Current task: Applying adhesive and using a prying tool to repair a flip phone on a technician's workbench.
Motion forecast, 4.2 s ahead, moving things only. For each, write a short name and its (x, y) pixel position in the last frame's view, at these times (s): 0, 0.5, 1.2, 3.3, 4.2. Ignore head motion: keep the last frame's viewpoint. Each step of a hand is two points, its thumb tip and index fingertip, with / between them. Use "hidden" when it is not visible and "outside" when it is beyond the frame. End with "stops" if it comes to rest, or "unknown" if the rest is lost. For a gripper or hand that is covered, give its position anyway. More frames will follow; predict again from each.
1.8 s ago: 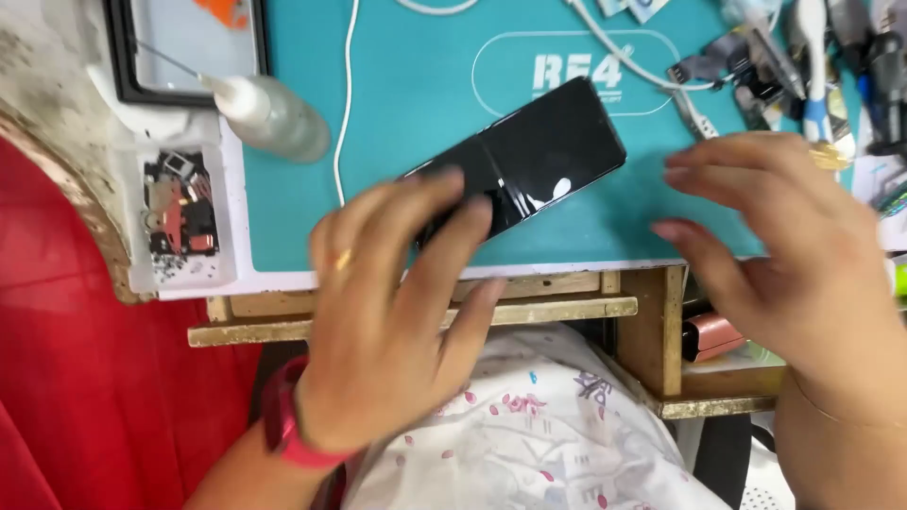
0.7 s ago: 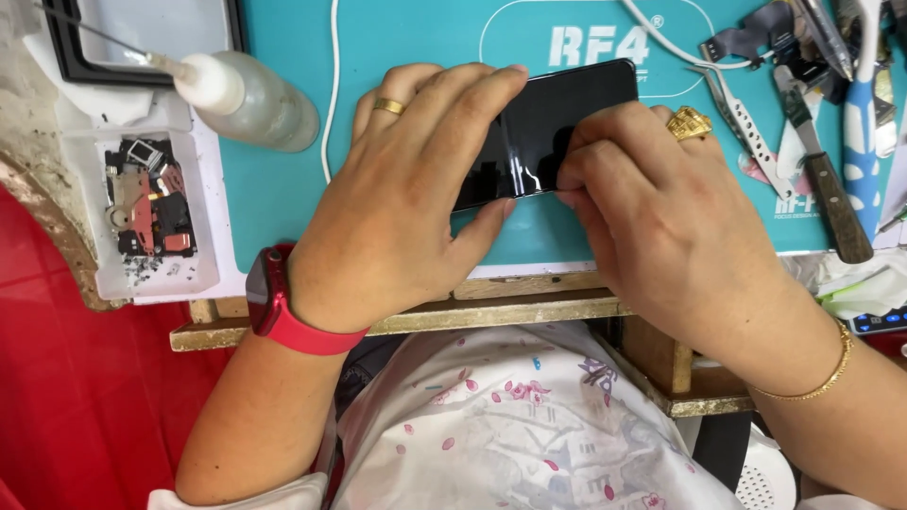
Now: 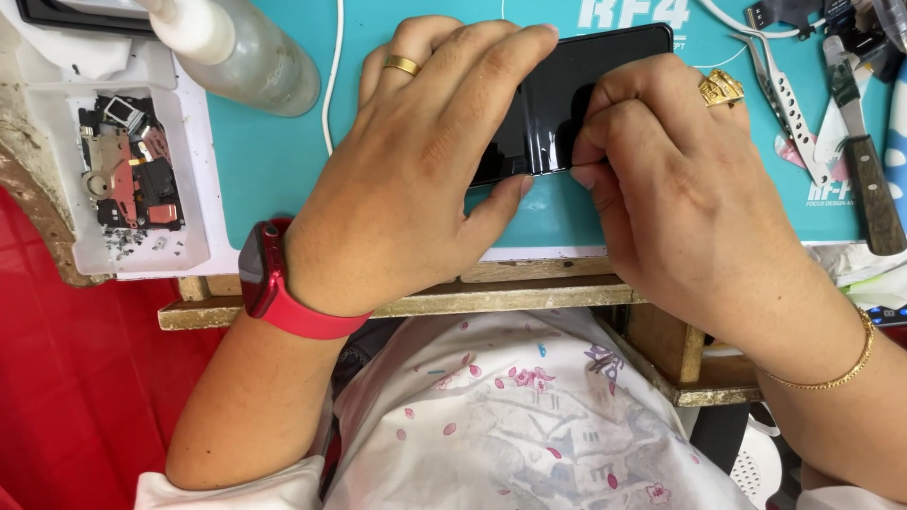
black foldable flip phone: (530, 113) (531, 113) (531, 113) (542, 112) (546, 122)
metal prying spatula with wooden handle: (860, 146) (860, 146) (860, 146) outside (652, 261)
left hand: (518, 179)/(546, 40) (515, 182)/(545, 47) (517, 185)/(544, 52) (540, 170)/(575, 166) (518, 167)/(563, 185)
right hand: (605, 149)/(598, 162) (605, 148)/(599, 166) (607, 159)/(595, 170) outside (666, 295)/(672, 263)

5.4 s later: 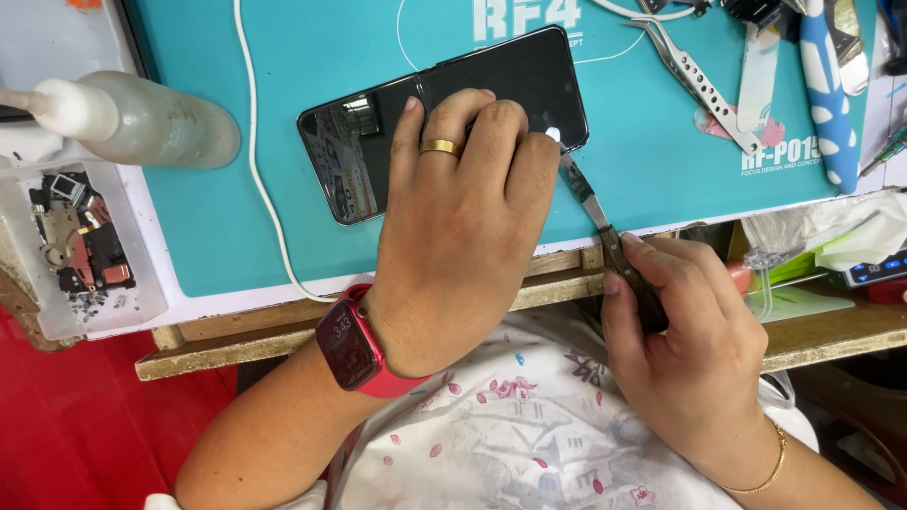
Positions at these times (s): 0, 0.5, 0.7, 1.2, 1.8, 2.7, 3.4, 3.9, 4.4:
metal prying spatula with wooden handle: (612, 244) (624, 241) (624, 240) (635, 233) (639, 235) (649, 227) (655, 225) (659, 223) (765, 205)
left hand: (519, 148)/(532, 158) (535, 138)/(546, 162) (537, 143)/(554, 161) (538, 136)/(557, 156) (548, 131)/(562, 147) (543, 131)/(562, 143) (547, 131)/(566, 143) (546, 130)/(568, 144) (547, 145)/(551, 114)
right hand: (624, 270)/(630, 251) (634, 268)/(643, 247) (635, 267)/(642, 249) (650, 261)/(653, 240) (655, 262)/(658, 241) (668, 254)/(666, 231) (674, 250)/(671, 229) (681, 242)/(674, 221) (756, 226)/(750, 192)

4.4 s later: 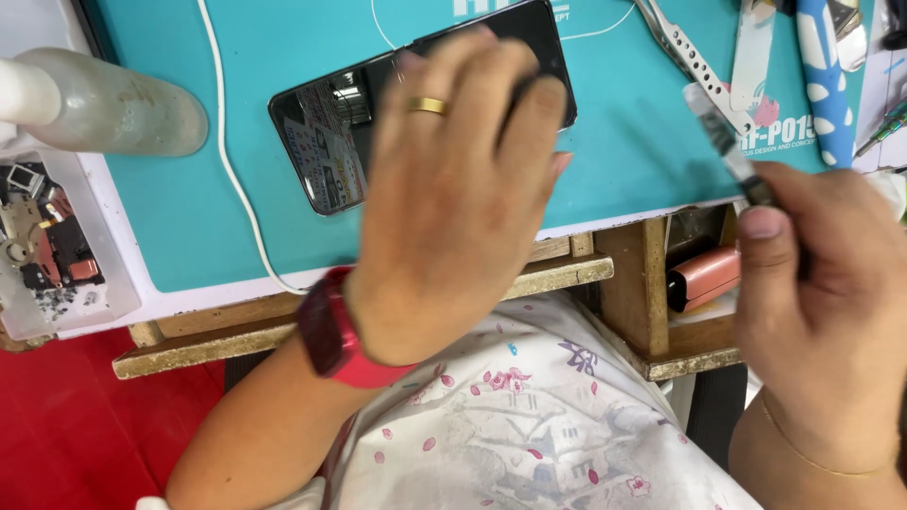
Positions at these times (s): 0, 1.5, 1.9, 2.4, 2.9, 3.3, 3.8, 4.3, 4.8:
black foldable flip phone: (419, 105) (419, 142) (418, 140) (415, 141) (409, 140) (407, 139) (405, 136) stops
metal prying spatula with wooden handle: (758, 191) (630, 222) (630, 220) (624, 224) (616, 221) (613, 214) (609, 201) (605, 186) (598, 155)
left hand: (533, 131)/(535, 97) (487, 161)/(505, 179) (487, 158)/(507, 174) (486, 163)/(504, 178) (517, 137)/(506, 81) (499, 118)/(502, 84) (498, 114)/(500, 87) (497, 115)/(500, 86) (483, 111)/(498, 87)
right hand: (749, 213)/(743, 178) (620, 189)/(620, 211) (622, 187)/(622, 210) (613, 194)/(612, 215) (608, 187)/(608, 207) (607, 175)/(603, 198) (604, 164)/(598, 185) (601, 143)/(594, 165) (594, 115)/(587, 138)

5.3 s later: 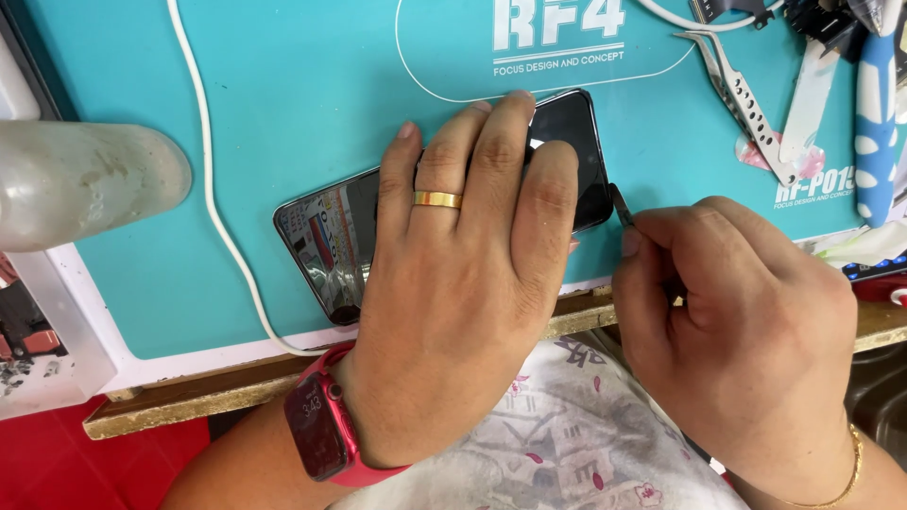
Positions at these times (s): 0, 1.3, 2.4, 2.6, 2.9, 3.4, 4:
metal prying spatula with wooden handle: (656, 269) (655, 273) (644, 217) (652, 253) (643, 218) (815, 227) (762, 206)
left hand: (559, 196)/(551, 161) (561, 197)/(557, 164) (536, 181)/(552, 161) (550, 186)/(552, 161) (545, 188)/(551, 162) (524, 221)/(565, 200) (526, 267)/(567, 229)
right hand: (651, 227)/(648, 252) (649, 230)/(646, 252) (646, 175)/(635, 203) (647, 204)/(641, 229) (640, 179)/(634, 210) (780, 229)/(764, 221) (786, 213)/(780, 174)

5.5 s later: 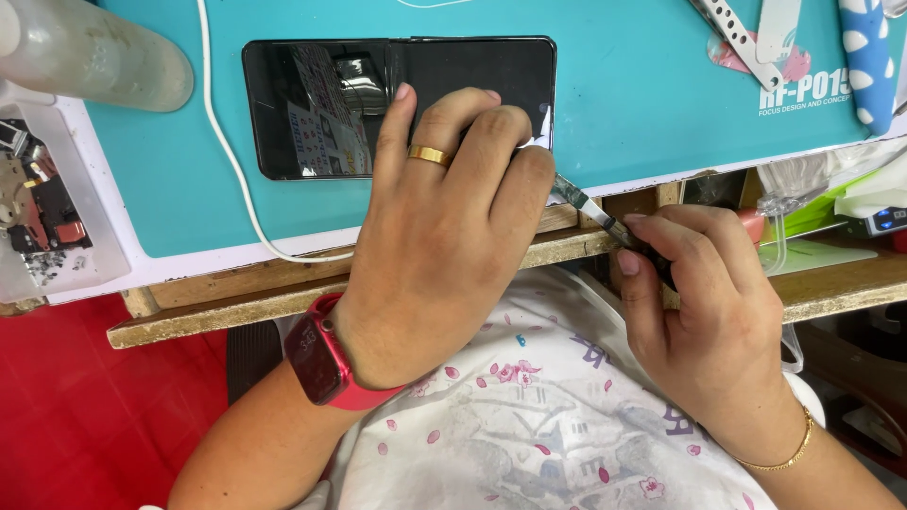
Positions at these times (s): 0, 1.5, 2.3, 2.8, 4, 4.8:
metal prying spatula with wooden handle: (626, 238) (637, 215) (639, 213) (640, 211) (642, 204) (645, 195)
left hand: (516, 159)/(528, 175) (497, 149)/(523, 175) (501, 149)/(524, 174) (503, 150)/(528, 171) (507, 148)/(531, 169) (503, 155)/(539, 159)
right hand: (641, 248)/(641, 224) (669, 216)/(654, 205) (675, 215)/(658, 204) (677, 213)/(658, 205) (680, 207)/(661, 201) (681, 197)/(662, 189)

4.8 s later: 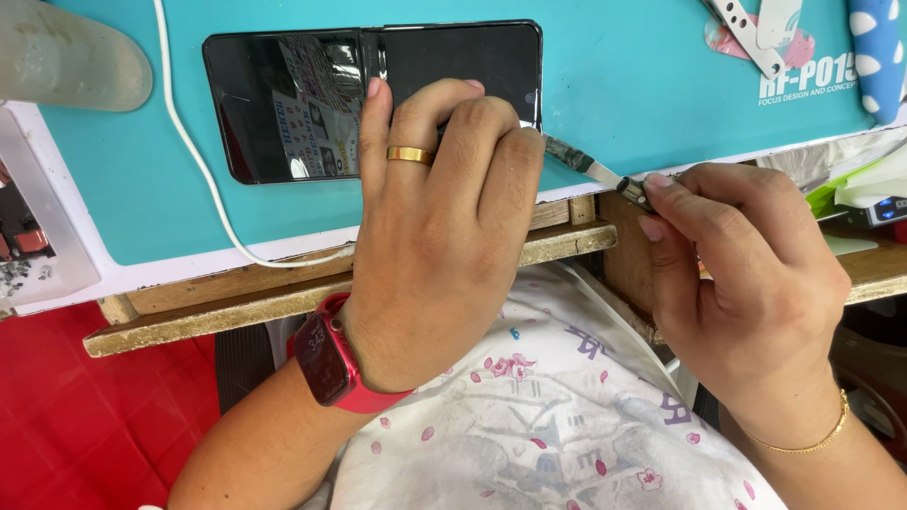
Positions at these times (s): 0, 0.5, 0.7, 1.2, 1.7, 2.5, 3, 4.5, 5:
black foldable flip phone: (374, 102) (375, 102) (374, 101) (374, 98) (375, 100) (394, 92) (435, 75) (399, 87) (401, 84)
metal prying spatula with wooden handle: (638, 193) (639, 181) (639, 180) (639, 174) (637, 177) (644, 171) (656, 169) (648, 168) (660, 171)
left hand: (485, 155)/(524, 159) (484, 149)/(519, 166) (486, 150)/(517, 165) (488, 146)/(520, 162) (488, 146)/(520, 162) (546, 144)/(536, 153) (555, 128)/(539, 153) (546, 146)/(545, 134) (557, 146)/(543, 131)
right hand: (676, 195)/(656, 186) (678, 183)/(657, 169) (677, 185)/(657, 167) (681, 179)/(658, 165) (677, 182)/(657, 165) (692, 179)/(666, 160) (694, 182)/(675, 151) (698, 167)/(664, 158) (701, 178)/(683, 158)

